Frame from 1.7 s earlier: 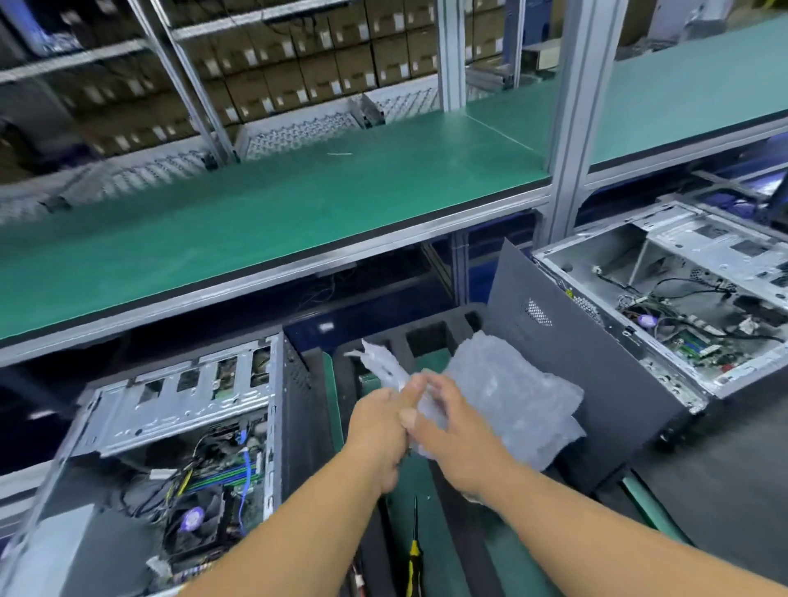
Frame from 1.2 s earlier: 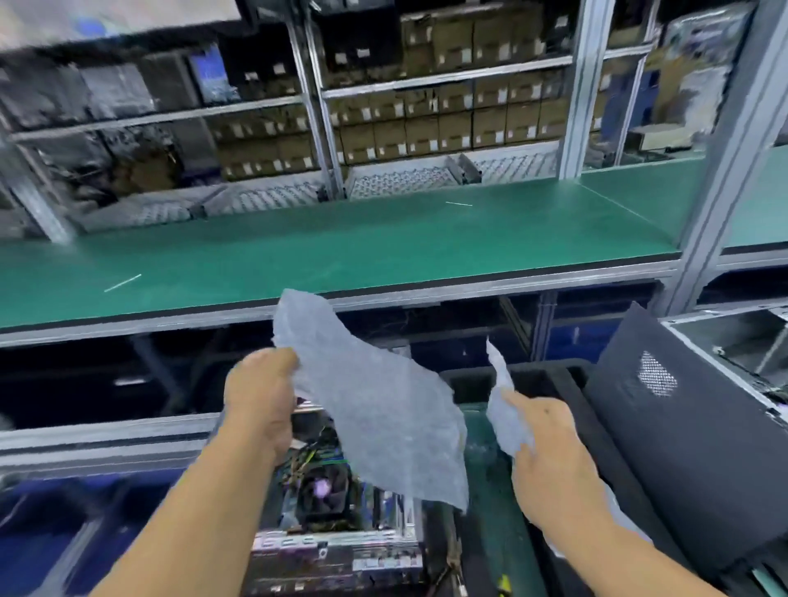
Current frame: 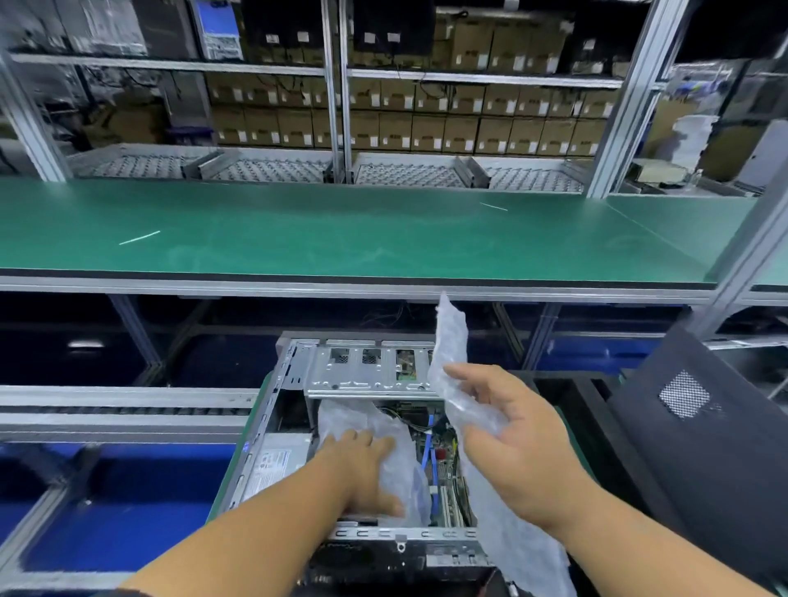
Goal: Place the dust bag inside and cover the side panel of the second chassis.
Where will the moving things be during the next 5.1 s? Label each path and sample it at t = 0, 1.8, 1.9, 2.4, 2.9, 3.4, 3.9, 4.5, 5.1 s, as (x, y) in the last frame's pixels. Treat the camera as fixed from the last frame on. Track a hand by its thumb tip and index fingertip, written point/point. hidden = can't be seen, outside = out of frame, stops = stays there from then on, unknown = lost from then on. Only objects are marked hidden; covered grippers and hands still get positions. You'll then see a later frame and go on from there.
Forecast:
translucent white dust bag: (490, 474) (366, 459) (364, 454) (393, 448) (388, 446) (377, 443) (406, 481) (382, 430) (382, 430)
left hand: (400, 510)/(393, 435) (307, 412)/(310, 417) (306, 403)/(303, 409) (370, 427)/(375, 385) (376, 492)/(400, 448) (400, 506)/(392, 434) (406, 436)/(400, 410) (746, 442)/(730, 431) (739, 428)/(749, 431)
right hand: (461, 424)/(445, 374) (429, 424)/(427, 395) (419, 434)/(421, 397) (377, 497)/(362, 474) (408, 501)/(403, 450) (392, 506)/(408, 437) (452, 472)/(429, 448) outside outside

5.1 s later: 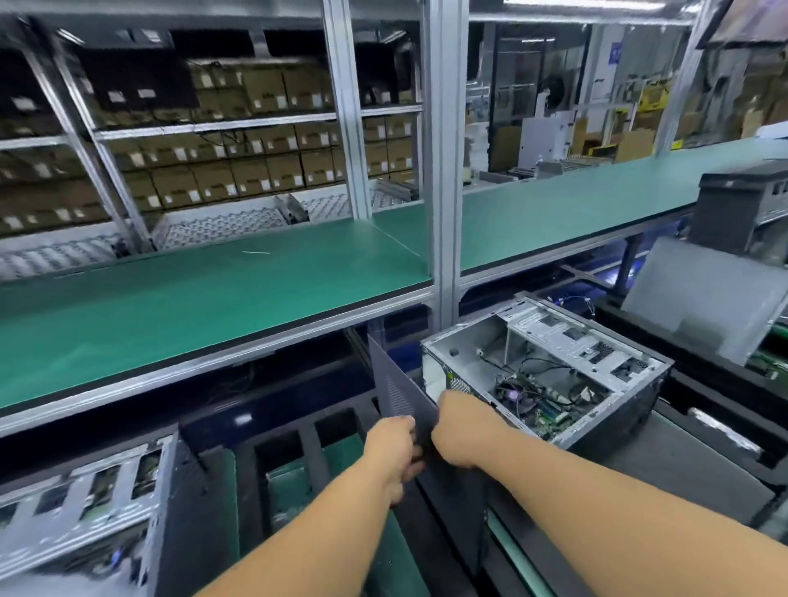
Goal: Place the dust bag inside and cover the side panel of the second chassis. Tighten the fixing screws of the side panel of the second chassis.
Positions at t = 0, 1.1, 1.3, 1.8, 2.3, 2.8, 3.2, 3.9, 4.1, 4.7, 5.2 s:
dark grey chassis side panel: (431, 462) outside outside outside outside outside outside outside outside outside outside
left hand: (414, 426)/(422, 426) outside outside outside outside outside outside outside outside (183, 592)/(189, 570) outside/(246, 583)
right hand: (450, 430)/(447, 426) outside outside outside/(90, 564) outside/(92, 565) (56, 561)/(101, 484) (43, 509)/(111, 436) (42, 524)/(86, 466) outside/(52, 554) outside outside

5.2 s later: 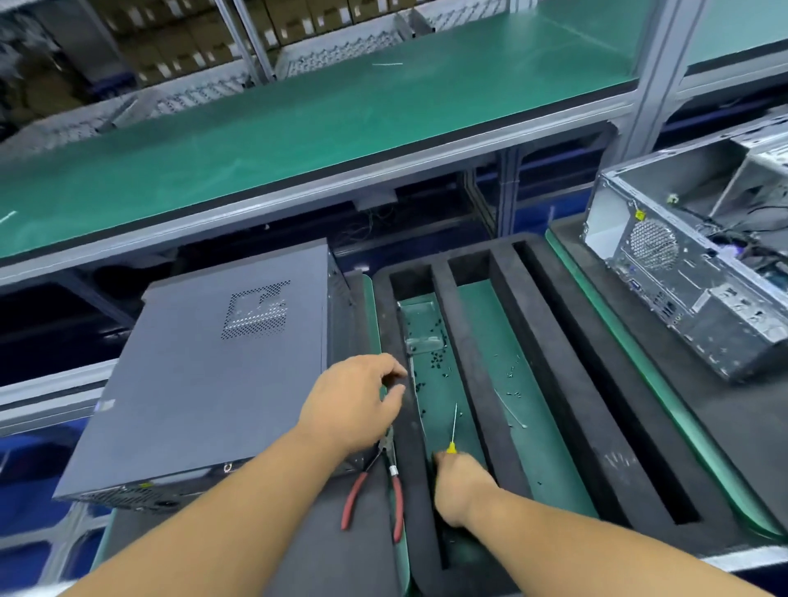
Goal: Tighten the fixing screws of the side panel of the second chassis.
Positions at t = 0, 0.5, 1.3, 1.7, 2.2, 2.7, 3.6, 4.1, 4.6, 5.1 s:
yellow and black screwdriver: (452, 449) (459, 448) (453, 444) (435, 442) (444, 406) (464, 400) (466, 448) (453, 388) hidden hidden
left hand: (398, 384)/(404, 375) (396, 379)/(402, 370) (406, 397)/(409, 409) (407, 378)/(420, 390) (406, 413)/(414, 417) (385, 433)/(400, 447) (390, 439)/(402, 456) (389, 438)/(398, 459) (393, 444)/(404, 464) (392, 446)/(403, 464)
right hand: (450, 489)/(445, 489) (446, 469)/(442, 463) (450, 472)/(437, 472) (446, 479)/(427, 478) (440, 426)/(424, 421) (444, 414)/(450, 405) (458, 437)/(466, 454) (453, 394)/(441, 375) (463, 389)/(444, 364) (464, 381)/(449, 370)

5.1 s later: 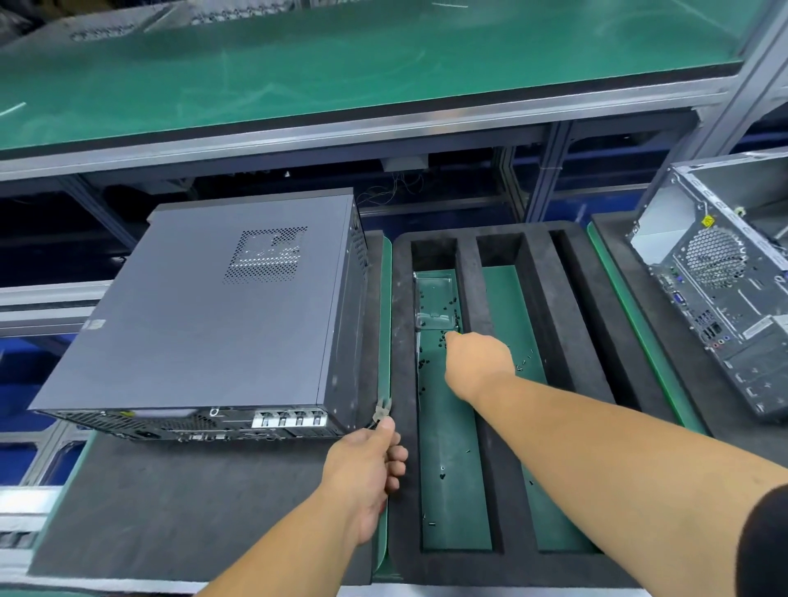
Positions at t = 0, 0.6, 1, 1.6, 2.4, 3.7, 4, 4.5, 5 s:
yellow and black screwdriver: hidden (472, 373) (500, 404) (404, 383) (268, 528) (291, 510) (285, 504) (297, 502) (301, 528)
left hand: (390, 420)/(397, 440) (409, 400)/(429, 405) (432, 338)/(453, 344) (354, 263)/(360, 295) (291, 435)/(297, 427) (312, 426)/(316, 429) (313, 423)/(315, 429) (307, 418)/(314, 427) (312, 425)/(320, 429)
right hand: (474, 367)/(459, 352) (474, 389)/(466, 357) (499, 441)/(497, 395) (423, 431)/(416, 374) (260, 573)/(247, 564) (282, 532)/(274, 528) (278, 511)/(265, 539) (292, 510)/(289, 523) (296, 539)/(297, 561)

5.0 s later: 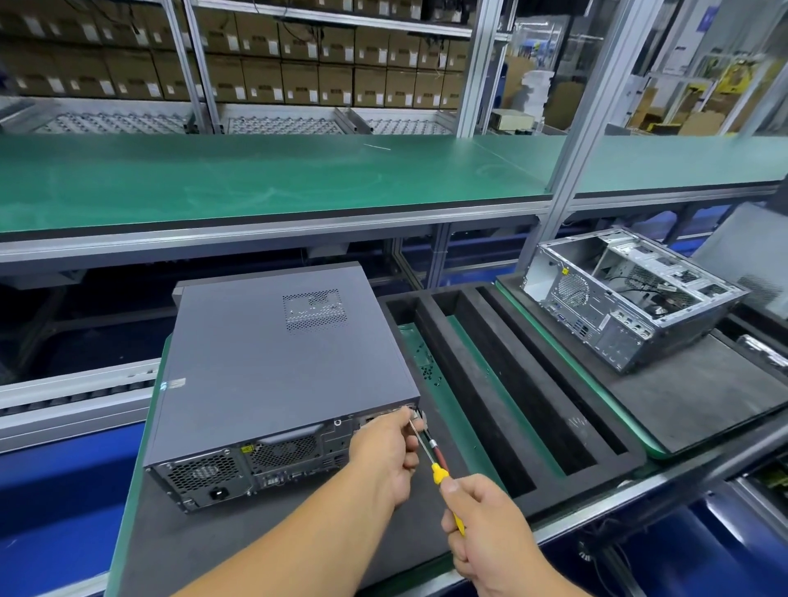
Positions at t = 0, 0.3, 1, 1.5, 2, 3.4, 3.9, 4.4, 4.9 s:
yellow and black screwdriver: (441, 476) (483, 480) (526, 425) (482, 387) (502, 397) (432, 492) (427, 469) stops
small silver screw: hidden hidden hidden hidden (458, 373) (399, 424) (408, 408) stops
left hand: (408, 418)/(414, 419) (419, 439)/(425, 439) (468, 416)/(479, 420) (445, 425)/(452, 422) (455, 374)/(454, 382) (399, 432)/(407, 432) (407, 423)/(418, 421) (404, 425)/(414, 424) (408, 419)/(416, 424)
right hand: (443, 481)/(443, 503) (484, 492)/(483, 513) (527, 426)/(532, 442) (490, 394)/(487, 396) (513, 406)/(515, 407) (432, 519)/(434, 513) (424, 487)/(425, 485) (428, 484)/(419, 485) (435, 480)/(416, 481)

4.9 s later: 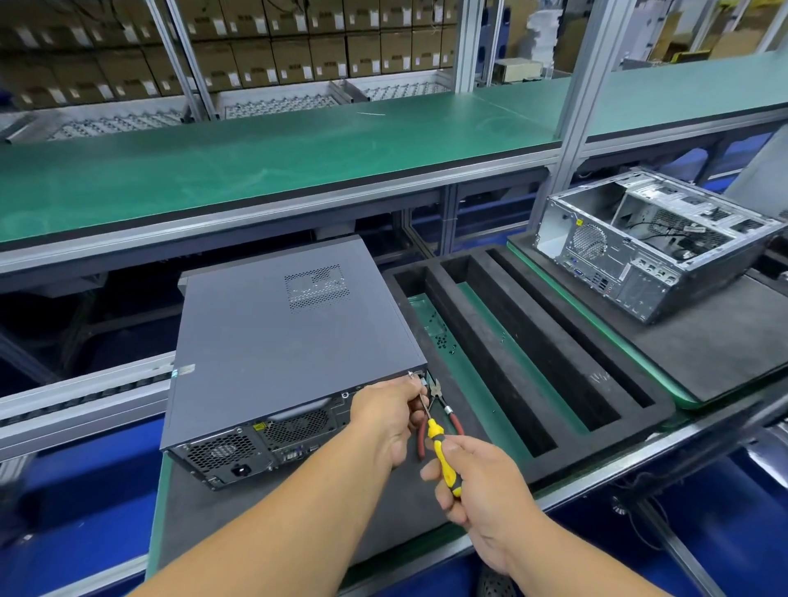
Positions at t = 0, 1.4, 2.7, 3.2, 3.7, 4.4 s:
yellow and black screwdriver: (438, 437) (439, 440) (435, 444) (443, 439) (437, 423) (535, 432)
left hand: (417, 387)/(425, 391) (456, 422)/(423, 440) (447, 416)/(438, 451) (455, 414)/(445, 444) (428, 404)/(442, 429) (461, 433)/(468, 447)
right hand: (447, 444)/(427, 446) (445, 445)/(440, 457) (450, 442)/(433, 437) (455, 443)/(443, 437) (452, 430)/(451, 435) (547, 437)/(542, 435)

